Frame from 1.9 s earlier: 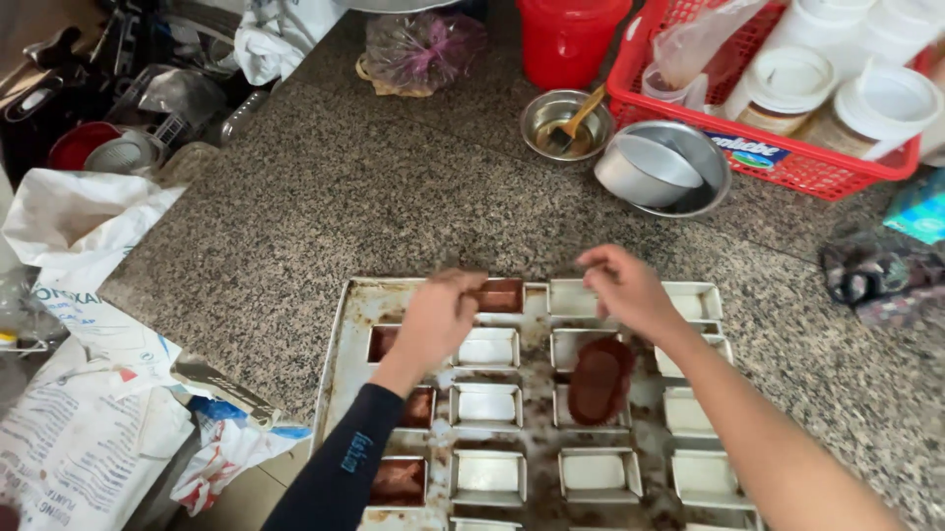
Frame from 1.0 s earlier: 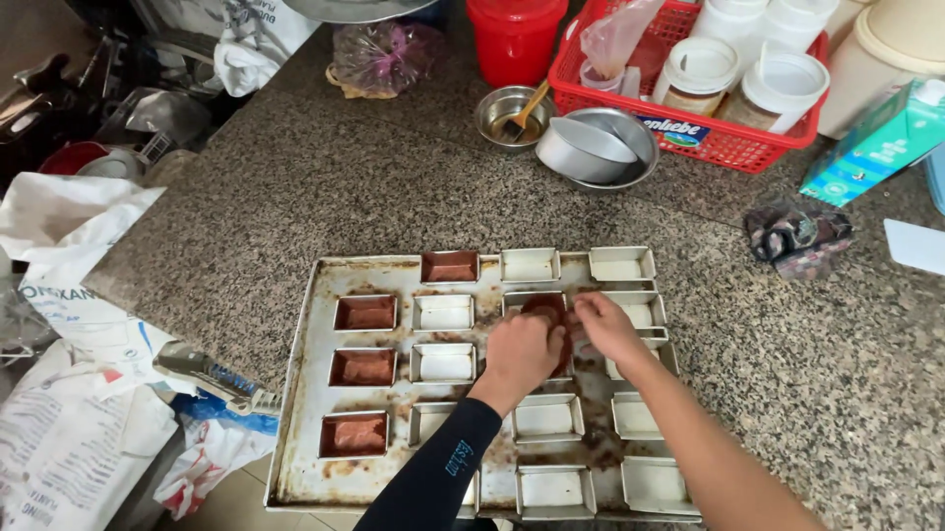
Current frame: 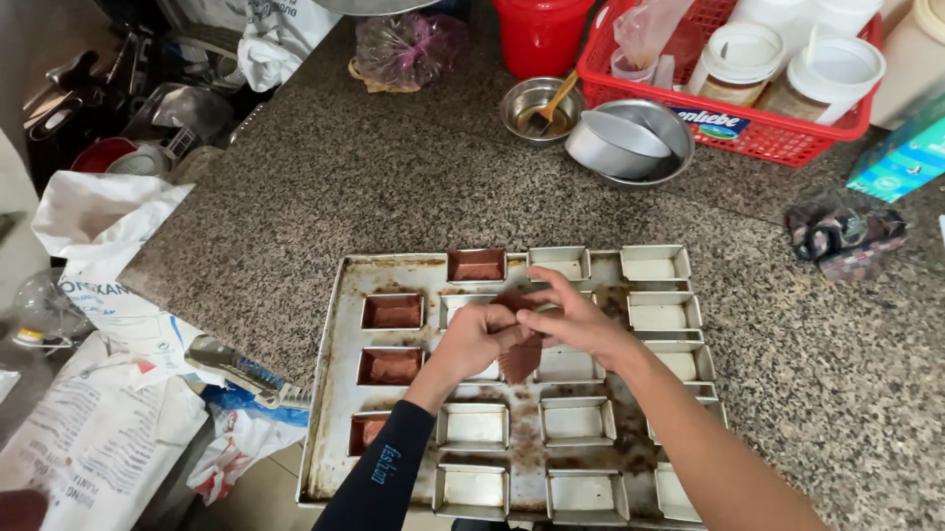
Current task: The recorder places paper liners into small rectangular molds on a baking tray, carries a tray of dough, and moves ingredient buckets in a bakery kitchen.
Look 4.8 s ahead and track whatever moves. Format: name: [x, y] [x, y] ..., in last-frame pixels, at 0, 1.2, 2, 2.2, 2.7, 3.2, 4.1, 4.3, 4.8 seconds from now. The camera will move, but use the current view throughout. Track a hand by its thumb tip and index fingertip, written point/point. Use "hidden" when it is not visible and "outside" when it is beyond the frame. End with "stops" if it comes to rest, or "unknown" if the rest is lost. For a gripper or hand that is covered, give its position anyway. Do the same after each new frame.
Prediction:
brown paper liner: [517, 336] [456, 296] [462, 310] [463, 311] [466, 312] stops
brown paper liner: hidden [575, 356] [523, 297] stops
left hand: [525, 332]/[520, 333] [467, 316]/[478, 299] [428, 336]/[434, 327] [423, 338]/[421, 336] [429, 335]/[428, 332] [432, 333]/[438, 332] [441, 331]/[440, 339] [437, 332]/[431, 335] [446, 337]/[438, 336]
right hand: [522, 314]/[527, 271] [574, 303]/[576, 281] [518, 331]/[497, 326] [522, 334]/[504, 331] [530, 339]/[498, 329] [526, 346]/[487, 324] [527, 349]/[491, 332] [527, 350]/[492, 330] [522, 351]/[484, 330]

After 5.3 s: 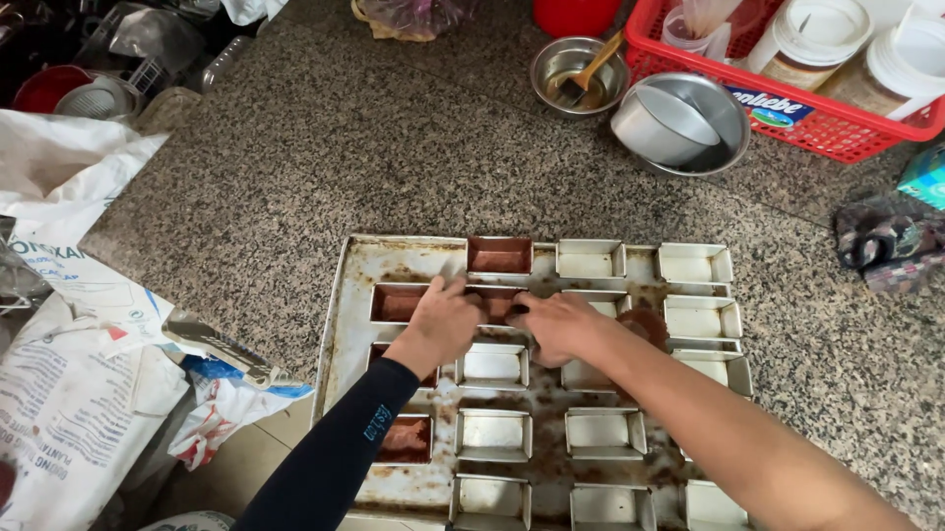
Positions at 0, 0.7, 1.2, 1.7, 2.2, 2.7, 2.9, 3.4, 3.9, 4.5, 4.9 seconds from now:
brown paper liner: [642, 330] [642, 330] [642, 330] [642, 330] [642, 330] [642, 330] [642, 330] [642, 330] [718, 428] [536, 419] [478, 468]
left hand: [462, 329]/[458, 332] [463, 322]/[457, 326] [462, 320]/[449, 325] [471, 319]/[473, 305] [466, 326]/[462, 322] [444, 296]/[455, 273] [445, 310]/[453, 279] [464, 308]/[467, 273] [520, 331]/[525, 308] [422, 366]/[427, 342] [437, 378]/[449, 348]
right hand: [558, 350]/[513, 324] [551, 349]/[511, 324] [548, 353]/[508, 321] [548, 354]/[513, 322] [526, 349]/[507, 284] [535, 296]/[539, 289] [533, 304]/[533, 295] [570, 291]/[570, 285] [651, 329]/[658, 316] [539, 352]/[550, 355] [525, 374]/[541, 375]

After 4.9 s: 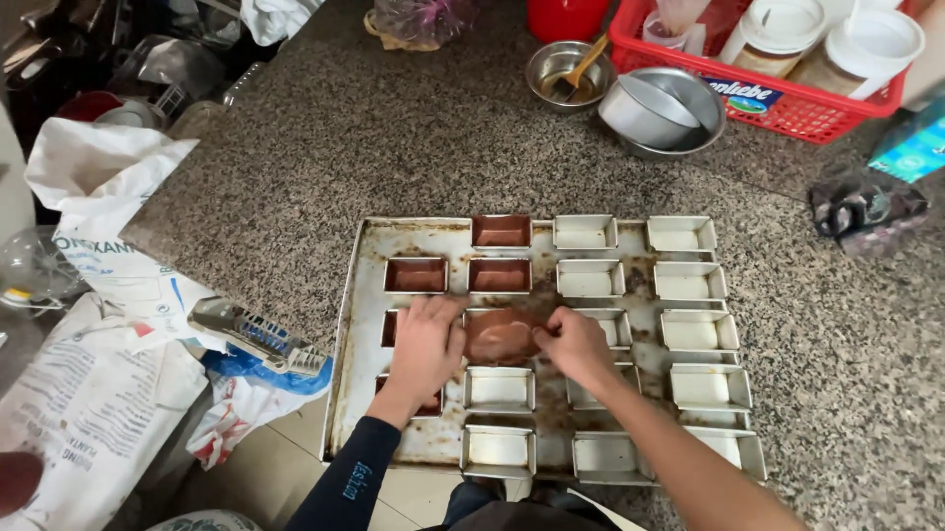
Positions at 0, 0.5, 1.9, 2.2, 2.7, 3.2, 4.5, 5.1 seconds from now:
left hand: [456, 328]/[466, 302] [468, 343]/[484, 322] [463, 351]/[482, 340] [468, 354]/[472, 352] [465, 353]/[467, 354] [465, 349]/[462, 353] stops
right hand: [534, 333]/[550, 334] [530, 329]/[547, 332] [558, 372]/[541, 351] [568, 372]/[543, 350] [577, 373]/[542, 351] [565, 373]/[537, 354] [549, 378]/[532, 353] [563, 375]/[528, 348]

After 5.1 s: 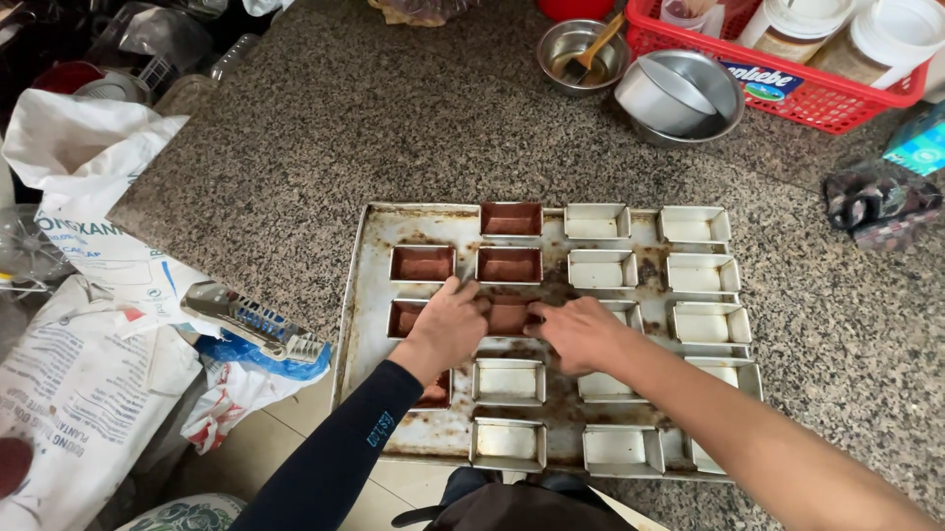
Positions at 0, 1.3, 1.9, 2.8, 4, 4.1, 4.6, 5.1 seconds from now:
left hand: [470, 335]/[462, 333] [469, 335]/[464, 329] [466, 341]/[459, 333] [474, 348]/[469, 333] [468, 326]/[470, 295] [462, 320]/[463, 286] [469, 336]/[472, 308] [388, 424]/[387, 394]
right hand: [567, 359]/[531, 331] [571, 355]/[525, 329] [574, 347]/[540, 331] [535, 335]/[522, 305] [561, 316]/[557, 307] [564, 295]/[561, 285] [582, 270]/[575, 254] [519, 287]/[516, 288]

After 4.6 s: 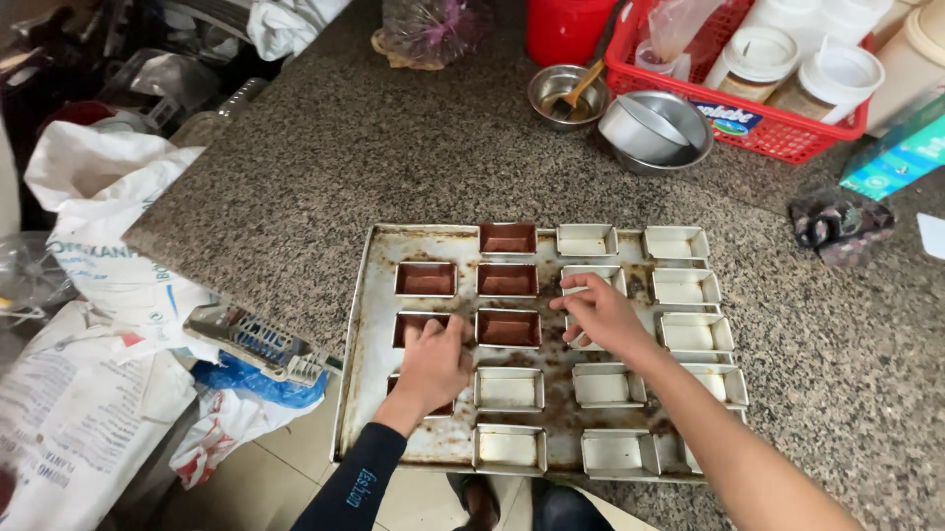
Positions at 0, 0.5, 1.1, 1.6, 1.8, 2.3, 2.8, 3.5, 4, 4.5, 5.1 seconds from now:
left hand: [463, 360]/[466, 334] [381, 436]/[382, 406] outside unknown
right hand: [570, 300]/[565, 286] [511, 312]/[509, 314] outside unknown

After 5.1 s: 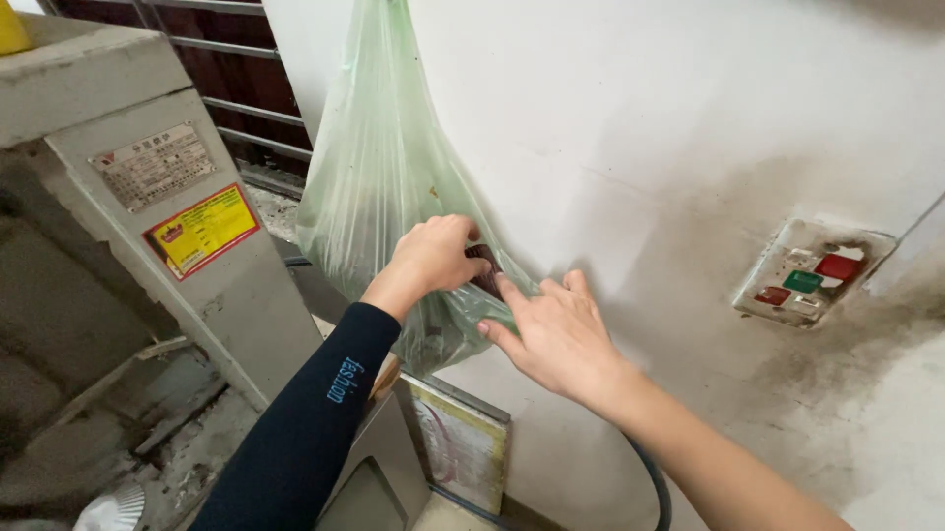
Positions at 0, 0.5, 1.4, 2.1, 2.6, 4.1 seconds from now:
stack of brown paper liners: [484, 268] [483, 265] [486, 275] [482, 275] [515, 268] hidden
left hand: [484, 266]/[470, 236] [475, 261]/[481, 238] [474, 268]/[484, 261] [472, 275]/[477, 235] [473, 303]/[482, 234] unknown
right hand: [484, 327]/[504, 278] [486, 334]/[503, 281] [496, 298]/[503, 304] [511, 303]/[505, 312] [542, 215]/[530, 221] unknown

